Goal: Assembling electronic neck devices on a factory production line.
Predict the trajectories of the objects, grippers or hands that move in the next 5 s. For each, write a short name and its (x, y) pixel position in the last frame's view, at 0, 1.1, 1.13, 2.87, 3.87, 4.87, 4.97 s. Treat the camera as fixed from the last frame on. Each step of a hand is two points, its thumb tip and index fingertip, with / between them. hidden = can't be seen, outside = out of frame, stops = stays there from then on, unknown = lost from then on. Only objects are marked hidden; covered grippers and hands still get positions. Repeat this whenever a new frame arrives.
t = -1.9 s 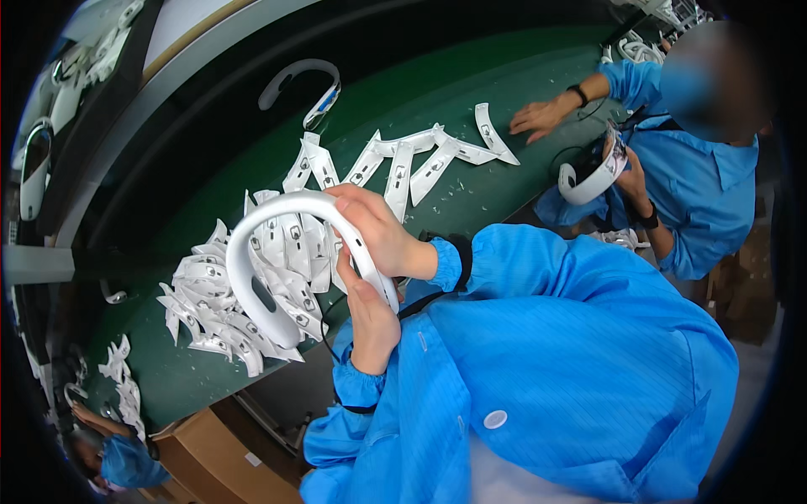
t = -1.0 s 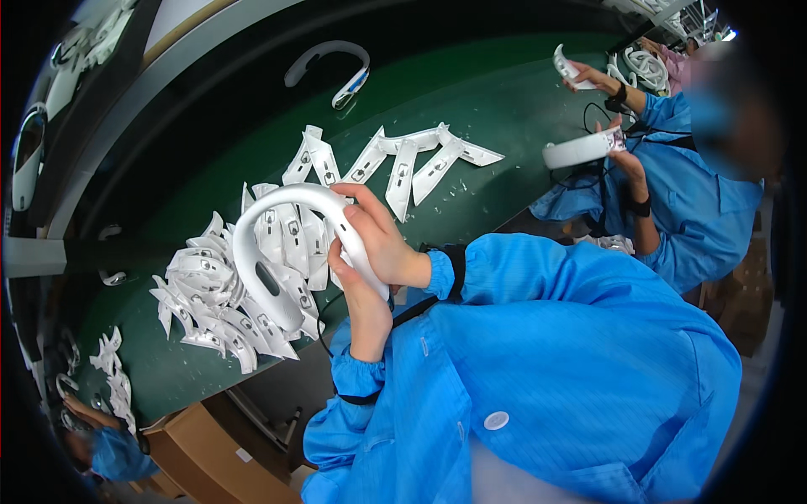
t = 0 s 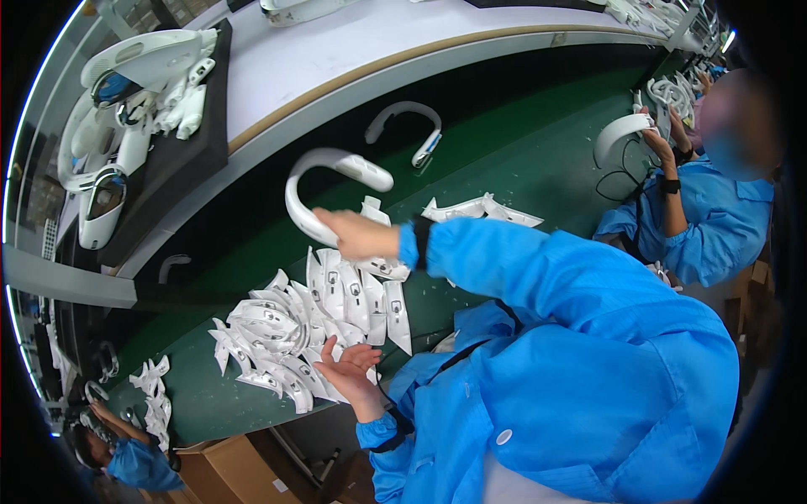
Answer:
white U-shaped neck device: (416, 113) (410, 112) (403, 115) (308, 337) (310, 337) (348, 316) (348, 313)
left hand: (311, 362)/(334, 335) (392, 312)/(399, 311) (393, 311)/(400, 309) (346, 360)/(361, 295) (337, 351)/(360, 291) (322, 315)/(377, 297) (319, 318)/(369, 293)
right hand: (343, 239)/(321, 216) (437, 125)/(432, 118) (434, 116)/(433, 109) (408, 321)/(400, 316) (407, 318)/(395, 312) (426, 309)/(413, 298) (410, 335)/(395, 323)

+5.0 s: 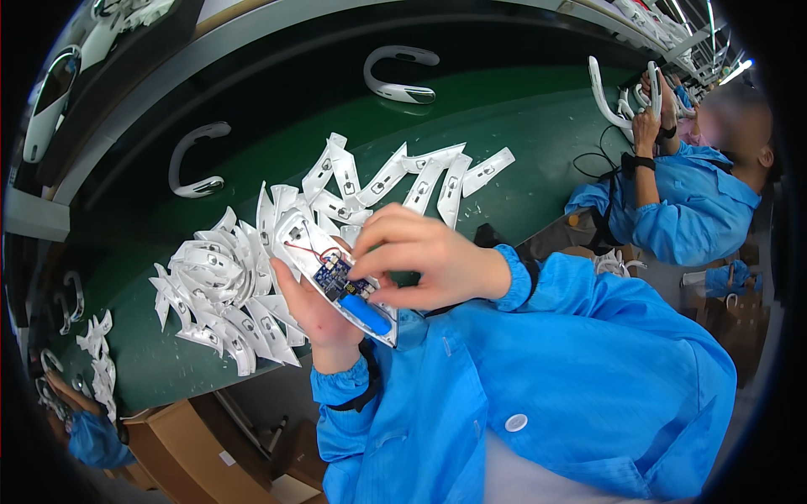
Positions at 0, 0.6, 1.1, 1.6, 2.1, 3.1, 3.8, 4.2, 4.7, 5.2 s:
white U-shaped neck device: (313, 256) (311, 253) (312, 250) (314, 250) (309, 251) (297, 269) (273, 276) (294, 253) (325, 242) (327, 203)
curved white plastic cover: (422, 185) (422, 185) (422, 185) (422, 185) (422, 185) (412, 153) (339, 262) (343, 257) (348, 270) (336, 254)
left hand: (271, 262)/(334, 234) (271, 265)/(315, 228) (270, 261)/(314, 226) (273, 261)/(313, 226) (268, 263)/(315, 234) (252, 283)/(326, 267) (295, 269)/(308, 244) (297, 267)/(312, 237) (348, 260)/(329, 232) (363, 270)/(307, 248)
right hand: (382, 290)/(367, 273) (361, 305)/(350, 294) (362, 307)/(345, 286) (363, 306)/(350, 291) (366, 294)/(348, 275) (413, 159)/(397, 139) (417, 264)/(380, 256) (382, 276)/(359, 264) (360, 254)/(343, 274) (369, 253)/(343, 241)

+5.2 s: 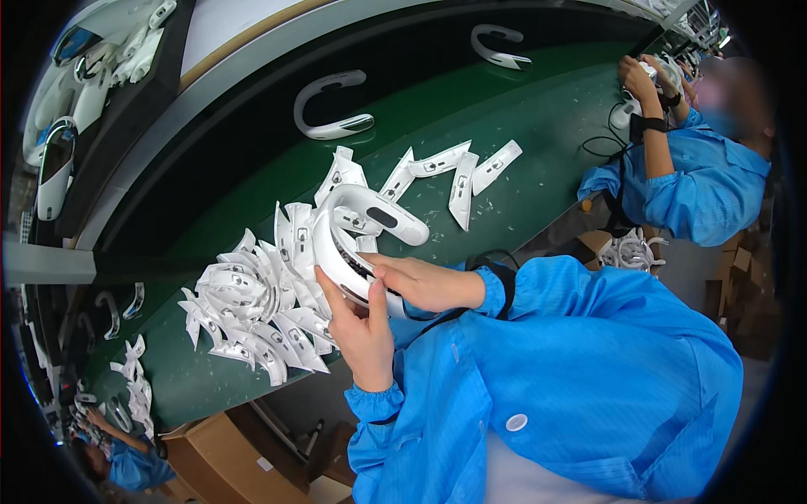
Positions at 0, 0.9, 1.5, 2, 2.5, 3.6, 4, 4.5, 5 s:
white U-shaped neck device: (334, 224) (329, 221) (314, 236) (343, 237) (341, 214) (328, 197) (323, 190) (322, 199) (327, 206)
curved white plastic cover: (345, 273) (341, 283) (334, 313) (354, 321) (352, 301) hidden hidden hidden hidden
left hand: (374, 284)/(320, 268) (363, 296)/(316, 276) (272, 280)/(308, 255) (284, 275)/(310, 266) (285, 293)/(312, 264) (387, 263)/(399, 252) (381, 262)/(383, 238) (380, 266)/(376, 247) (373, 266)/(374, 252)
right hand: (378, 267)/(354, 257) (387, 335)/(355, 254) (393, 337)/(351, 301) (372, 327)/(371, 320) (373, 316)/(343, 287) (374, 178)/(363, 209) (392, 205)/(376, 217) (388, 206)/(369, 232) (369, 247)/(366, 223)

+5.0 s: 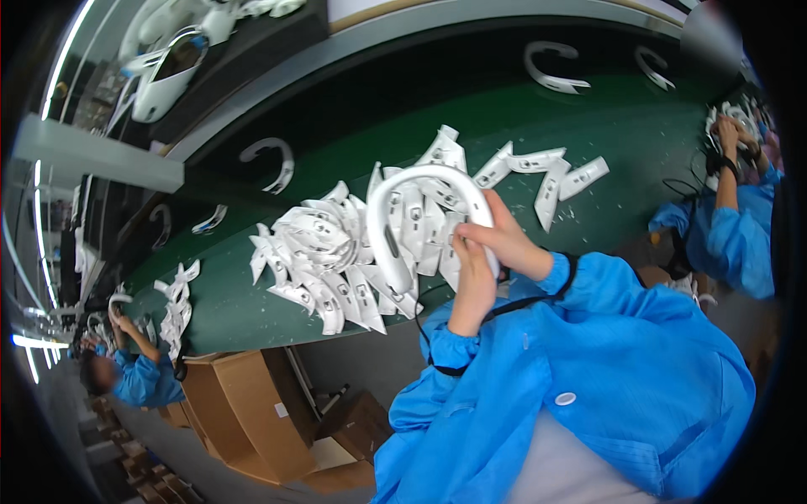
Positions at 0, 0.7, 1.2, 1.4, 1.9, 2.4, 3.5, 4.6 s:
white U-shaped neck device: (426, 174) (513, 71) stops
white U-shaped neck device: (277, 151) (277, 151) (311, 131) (309, 141) (307, 128) (431, 142) (444, 226) (408, 198)
left hand: (467, 234)/(465, 223) (415, 244)/(426, 237) (306, 170)/(295, 169) (304, 169)/(297, 158) (313, 148)/(303, 144) (389, 165)/(413, 165) (462, 294)/(411, 224) (439, 268)/(398, 215)
right hand: (468, 215)/(467, 194) (476, 134)/(471, 140) (550, 224)/(544, 227) (605, 249)/(600, 251) (616, 281)/(611, 282) (498, 197)/(490, 196) (492, 260)/(480, 254) (471, 247)/(462, 241)

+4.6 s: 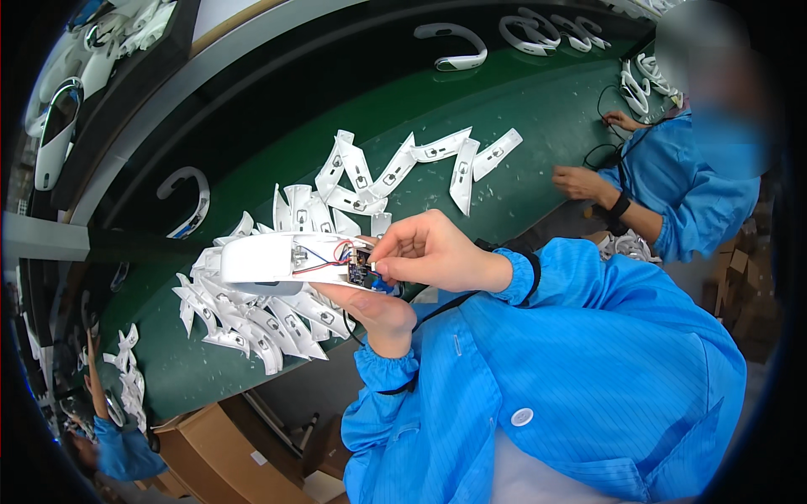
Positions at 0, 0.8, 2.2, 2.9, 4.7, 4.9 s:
white U-shaped neck device: (280, 260) (286, 245) (299, 266) (303, 264) (383, 214) (381, 216)
left hand: (349, 309)/(298, 252) (348, 300)/(297, 245) (347, 299)/(303, 252) (335, 298)/(301, 251) (309, 262)/(359, 218) (308, 261)/(359, 216)
right hand: (383, 270)/(372, 264) (380, 260)/(369, 258) (380, 268)/(368, 262) (396, 246)/(394, 243) (406, 273)/(393, 255) (409, 273)/(394, 249)

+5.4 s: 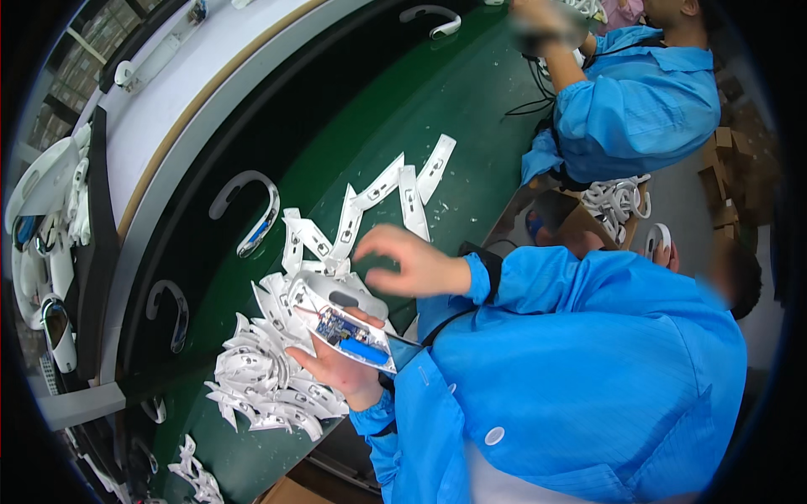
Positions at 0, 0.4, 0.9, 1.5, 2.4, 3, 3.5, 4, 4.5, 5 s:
white U-shaped neck device: (318, 306) (316, 309) (316, 296) (304, 296) (322, 256) (319, 260) (302, 287) (304, 288) (298, 284) (310, 278)
curved white plastic cover: (412, 202) (402, 203) (394, 197) (353, 326) (349, 315) (349, 313) (341, 348) (360, 360) (339, 353) (357, 312)
left hand: (286, 349)/(324, 300) (290, 343)/(308, 298) (301, 322)/(316, 283) (339, 308)/(327, 294) (377, 324)/(317, 311) (363, 321)/(316, 306) (285, 316)/(301, 298) (271, 325)/(289, 312) (275, 363)/(286, 328) (296, 342)/(302, 306)
right hand: (378, 279)/(368, 256) (409, 245)/(411, 213) (423, 218)/(413, 211) (390, 288)/(378, 288) (364, 296)/(342, 292) (371, 322)/(341, 297) (392, 361)/(361, 340) (348, 355)/(341, 349) (362, 365)/(351, 354) (323, 288)/(321, 305)

